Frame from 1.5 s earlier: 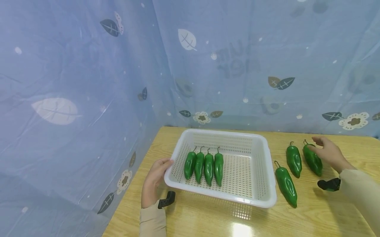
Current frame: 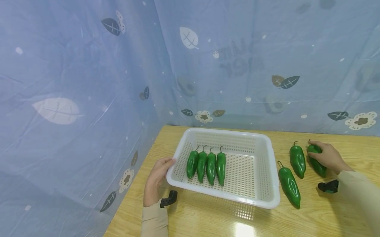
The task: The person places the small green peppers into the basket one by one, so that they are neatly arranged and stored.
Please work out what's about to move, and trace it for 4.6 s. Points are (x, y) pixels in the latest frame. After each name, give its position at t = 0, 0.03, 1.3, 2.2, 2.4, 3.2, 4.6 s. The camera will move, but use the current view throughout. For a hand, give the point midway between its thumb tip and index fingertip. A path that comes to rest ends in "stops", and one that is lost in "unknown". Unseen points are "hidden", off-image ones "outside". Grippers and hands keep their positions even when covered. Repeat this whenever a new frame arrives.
green pepper: (317, 160) (317, 160) (316, 153) (304, 146) (302, 145) (291, 142) (262, 140)
right hand: (311, 147) (311, 146) (314, 137) (301, 131) (299, 130) (288, 126) (259, 124)

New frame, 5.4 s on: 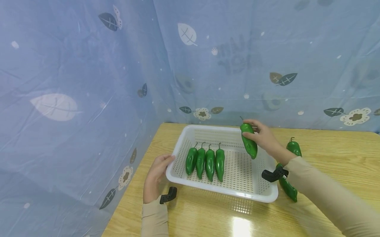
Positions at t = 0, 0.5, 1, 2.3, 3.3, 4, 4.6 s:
green pepper: (249, 141) (241, 146) (237, 149) (231, 160) (230, 166) stops
right hand: (245, 127) (237, 133) (233, 136) (227, 148) (227, 154) stops

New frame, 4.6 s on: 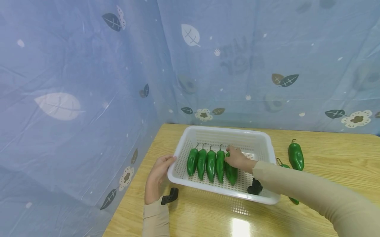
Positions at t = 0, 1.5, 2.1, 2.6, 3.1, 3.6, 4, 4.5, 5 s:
right hand: (227, 155) (233, 146) (239, 136) (252, 124) (276, 116) (295, 127) (299, 137) (297, 143) (292, 145)

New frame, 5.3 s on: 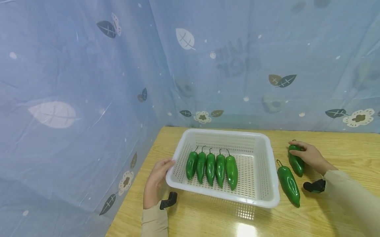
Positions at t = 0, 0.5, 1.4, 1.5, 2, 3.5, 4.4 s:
green pepper: (296, 160) (296, 160) (292, 153) (290, 152) (287, 148) (252, 149) (241, 159)
right hand: (291, 146) (292, 146) (289, 138) (287, 137) (284, 133) (248, 133) (236, 146)

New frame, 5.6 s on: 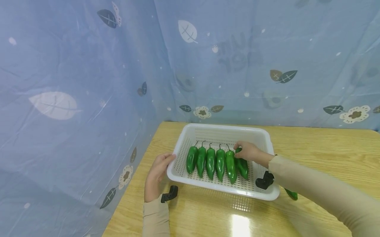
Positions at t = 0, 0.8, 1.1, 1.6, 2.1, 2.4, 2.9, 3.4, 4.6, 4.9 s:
green pepper: (292, 194) (292, 194) (292, 194) (292, 194) (292, 194) (292, 194) (292, 194) (292, 194) (292, 194) (302, 183)
right hand: (236, 154) (236, 156) (236, 154) (238, 148) (243, 138) (249, 133) (267, 124) (288, 131) (288, 159) (284, 163)

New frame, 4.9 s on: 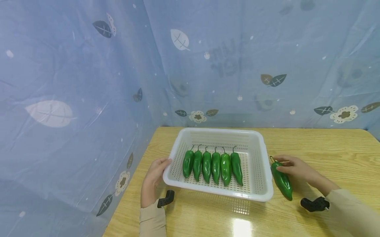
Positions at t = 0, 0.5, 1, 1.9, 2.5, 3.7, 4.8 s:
green pepper: (282, 180) (282, 181) (282, 182) (282, 183) (282, 182) (285, 165) (273, 155)
right hand: (278, 163) (274, 166) (273, 167) (275, 167) (277, 166) (279, 147) (268, 133)

